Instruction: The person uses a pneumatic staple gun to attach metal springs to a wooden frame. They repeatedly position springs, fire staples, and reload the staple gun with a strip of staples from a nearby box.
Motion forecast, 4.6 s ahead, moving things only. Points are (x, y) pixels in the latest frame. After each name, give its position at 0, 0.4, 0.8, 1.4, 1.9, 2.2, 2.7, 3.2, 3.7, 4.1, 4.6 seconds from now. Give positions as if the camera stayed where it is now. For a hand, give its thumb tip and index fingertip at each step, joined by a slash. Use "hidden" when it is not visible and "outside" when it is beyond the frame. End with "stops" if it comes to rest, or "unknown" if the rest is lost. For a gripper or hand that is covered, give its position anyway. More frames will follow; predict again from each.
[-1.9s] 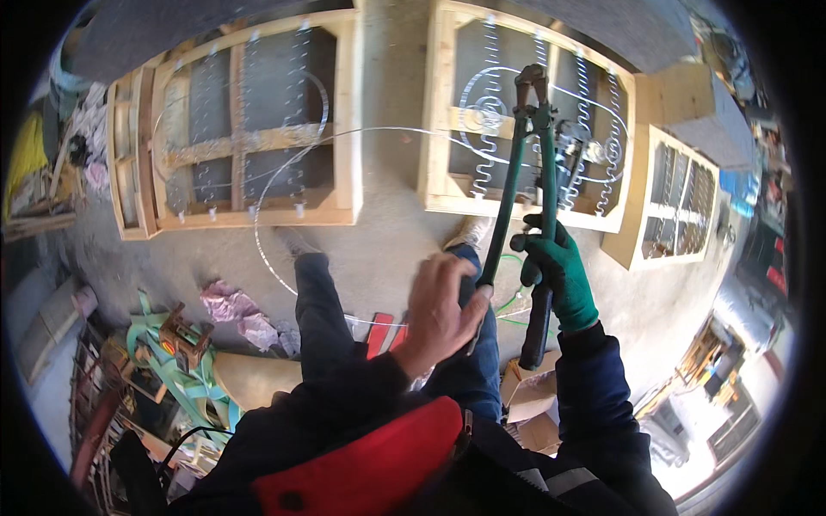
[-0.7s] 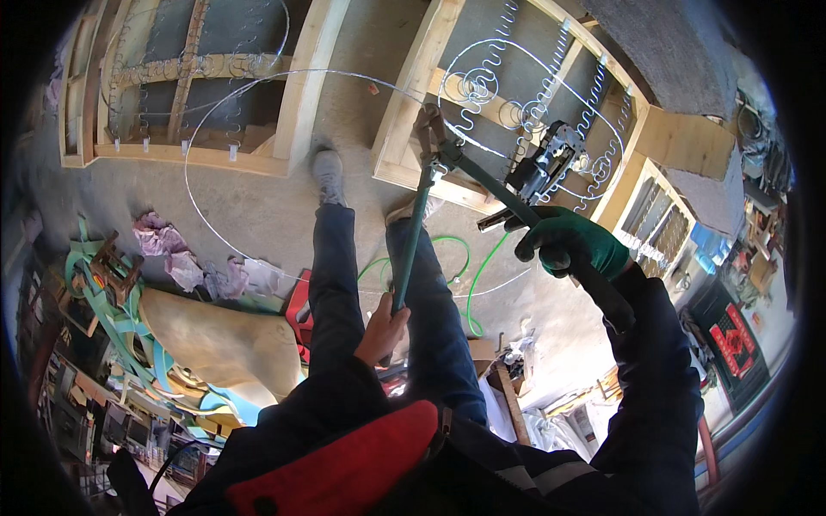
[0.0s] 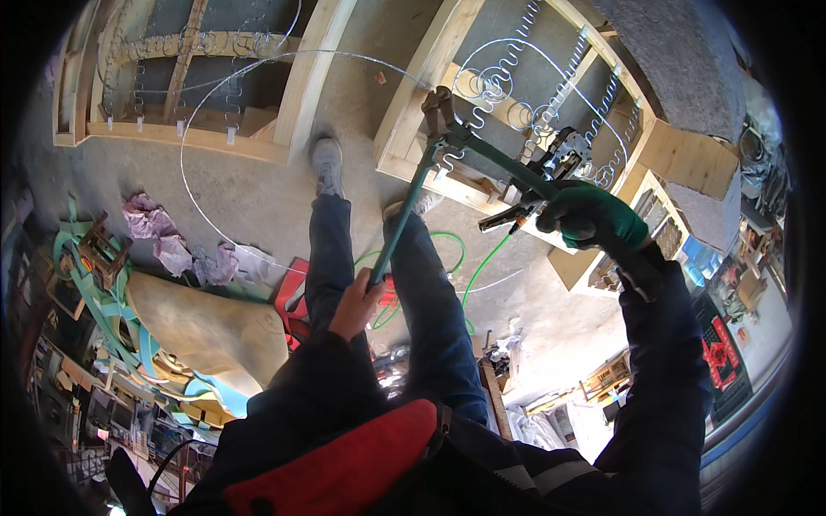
green-handled bolt cutters: (452, 174) (448, 177) (437, 202) (358, 164) (248, 42) (248, 41) (245, 32) stops
black pneumatic staple gun: (549, 168) (549, 168) (549, 168) (549, 168) (549, 168) (549, 168) (544, 166) (575, 225) (431, 190) (417, 167) (412, 157)
left hand: (384, 284)/(376, 287) (384, 303)/(383, 316) (376, 299)/(379, 317) (337, 311)/(326, 311) (254, 132)/(247, 137) (221, 136)/(211, 136) (303, 223)/(304, 218) (489, 240)/(477, 234) (384, 205)/(393, 222) (367, 171)/(377, 192) (367, 160)/(367, 174)
right hand: (562, 214)/(546, 221) (535, 217)/(519, 215) (448, 244)/(448, 240) (366, 253)/(374, 223) (356, 162)/(363, 147) (493, 217)/(504, 218) (534, 145)/(558, 154) (606, 206)/(588, 192) (464, 149)/(445, 146) (453, 129)/(438, 131) (456, 125)/(438, 124)

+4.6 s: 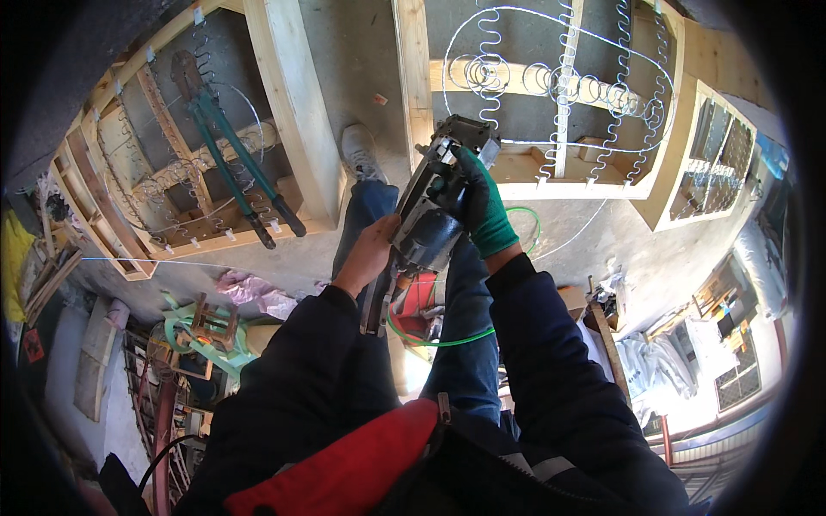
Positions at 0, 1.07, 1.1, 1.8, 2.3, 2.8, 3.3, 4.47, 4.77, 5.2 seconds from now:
black pneumatic staple gun: (432, 206) (428, 194) (427, 194) (405, 179) (410, 178) (479, 231) (585, 232) (505, 336) (506, 346) (547, 346)
long paper-wrapped steel wire: (213, 266) (213, 266) (213, 266) (213, 266) (213, 266) (213, 266) (213, 266) (318, 273) (317, 310) (235, 413)
left hand: (395, 218)/(403, 222) (387, 204)/(393, 201) (385, 201)/(391, 199) (369, 178)/(379, 162) (373, 160)/(377, 188) (434, 251)/(448, 265) (362, 297)/(363, 291) (205, 255)/(202, 246) (217, 286)/(210, 279) (167, 396)/(152, 393)
right hand: (462, 155)/(444, 160) (469, 144)/(455, 145) (470, 142)/(457, 142) (467, 124)/(456, 123) (458, 118)/(448, 119) (500, 170)/(473, 164) (584, 193)/(577, 176) (500, 333)/(503, 328) (503, 336)/(506, 328) (537, 327)/(545, 313)

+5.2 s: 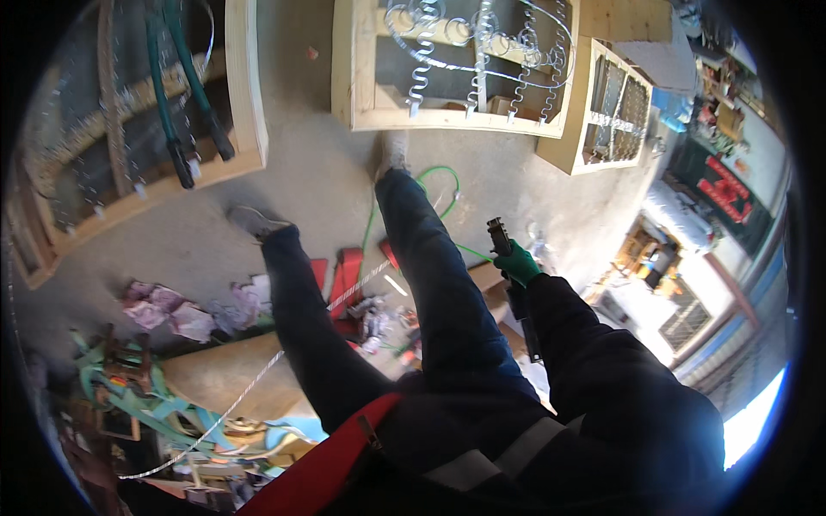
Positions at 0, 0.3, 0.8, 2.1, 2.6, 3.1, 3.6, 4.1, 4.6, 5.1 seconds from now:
black pneumatic staple gun: (512, 277) (528, 246) (553, 295) (601, 267) (619, 200) (617, 157) (621, 159) stops
long paper-wrapped steel wire: (168, 462) hidden hidden (655, 152) (651, 140) (626, 125) (627, 141) (665, 178) (700, 223) (731, 238)
right hand: (495, 262)/(497, 250) (526, 262)/(529, 237) (557, 308)/(554, 295) (612, 262)/(607, 257) (627, 191)/(627, 189) (621, 144)/(624, 149) (629, 151)/(628, 153) (656, 153)/(655, 143) (621, 153)/(618, 153) (623, 166)/(620, 163)

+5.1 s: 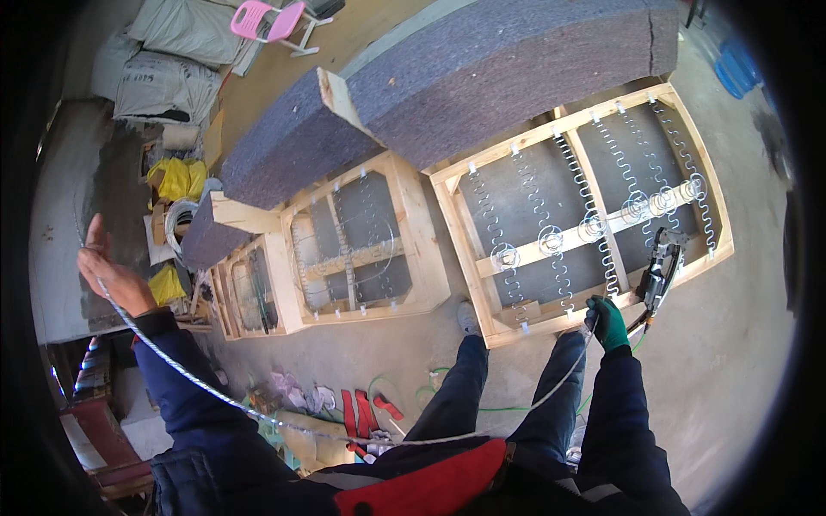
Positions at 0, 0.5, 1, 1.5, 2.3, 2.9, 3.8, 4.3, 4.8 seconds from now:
black pneumatic staple gun: (658, 273) (658, 273) (658, 273) (658, 273) (675, 279) (670, 284) (555, 319) (528, 334) (528, 334)
long paper-wrapped steel wire: (265, 417) (427, 228) (393, 264) (398, 276) (414, 274) stops
left hand: (86, 250)/(99, 237) (327, 254)/(331, 240) (498, 312)/(496, 303) (490, 309)/(485, 310) (502, 298)/(498, 300) stops
right hand: (598, 302)/(593, 298) (571, 302)/(567, 295) (511, 307)/(505, 303) (540, 290)/(532, 291) (670, 260)/(688, 260) (668, 256)/(681, 251) (557, 310)/(555, 311) (520, 324)/(519, 321) (520, 322)/(520, 318)

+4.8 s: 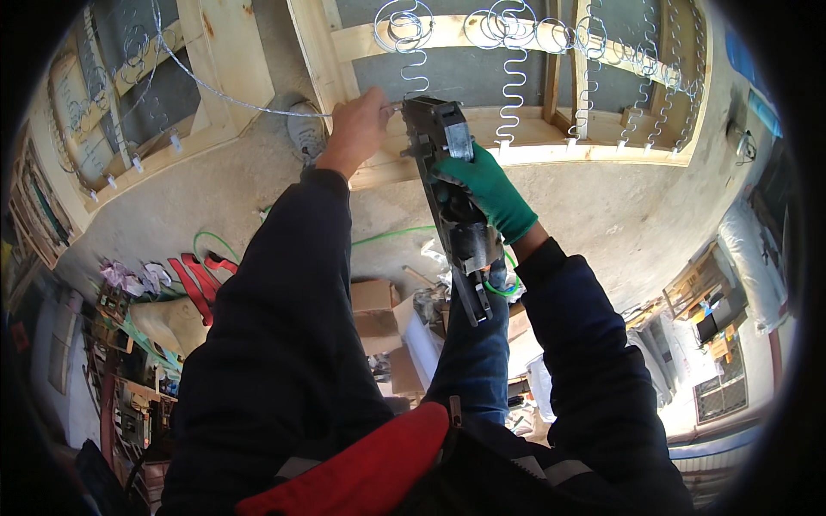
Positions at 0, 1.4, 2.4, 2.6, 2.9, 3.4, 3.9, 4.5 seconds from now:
black pneumatic staple gun: (454, 193) (465, 187) (504, 183) (538, 185) (607, 204) (602, 228) (566, 175) (573, 153)
long paper-wrapped steel wire: (206, 86) (200, 90) (205, 51) (175, 24) hidden hidden hidden hidden
left hand: (387, 108)/(381, 108) (385, 110)/(380, 108) (178, 5)/(176, 9) outside outside/(138, 17) unknown
right hand: (437, 165)/(431, 154) (450, 149)/(440, 144) (495, 153)/(482, 163) (534, 156)/(521, 164) (594, 170)/(578, 161) (599, 207)/(589, 194) (542, 161)/(532, 139) (533, 148)/(527, 112)

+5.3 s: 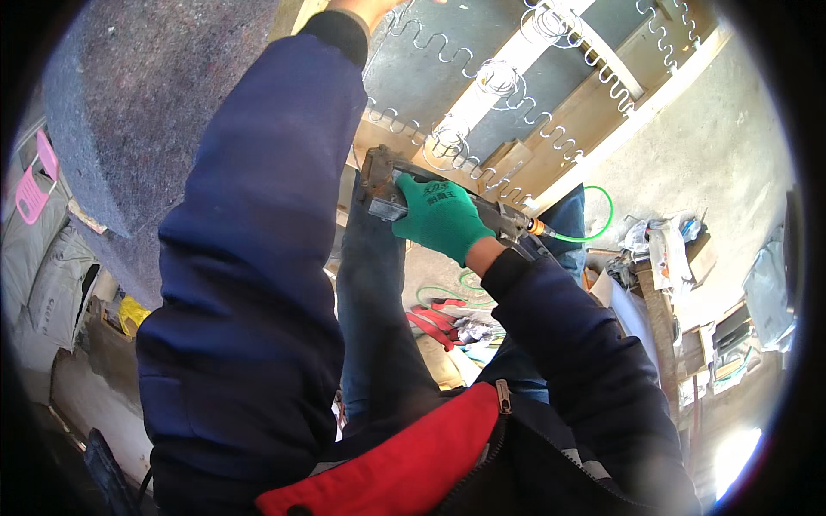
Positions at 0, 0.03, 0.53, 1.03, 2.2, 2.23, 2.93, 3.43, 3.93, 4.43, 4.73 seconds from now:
black pneumatic staple gun: (445, 200) (446, 199) (489, 188) (453, 155) (424, 155) (426, 151) (424, 147) (419, 146) (424, 149) (460, 133) (504, 113)
long paper-wrapped steel wire: (368, 64) (369, 63) (314, 112) (370, 74) (372, 66) (370, 63) (384, 55) (411, 59) (418, 56) (396, 52) (399, 53)
left hand: outside outside (326, 140)/(333, 132) (374, 83)/(368, 77) (370, 70)/(368, 69) (370, 70)/(368, 68) (379, 71)/(378, 67) (392, 74)/(393, 72) (398, 71)/(398, 71) (392, 63)/(386, 64) (397, 63)/(396, 67)
right hand: (404, 221)/(404, 182) (404, 219)/(405, 182) (453, 200)/(456, 160) (429, 167)/(431, 139) (404, 171)/(399, 132) (407, 169)/(403, 129) (400, 165)/(402, 136) (383, 161)/(387, 138) (380, 161)/(391, 139) (428, 141)/(437, 110) (475, 107)/(478, 83)

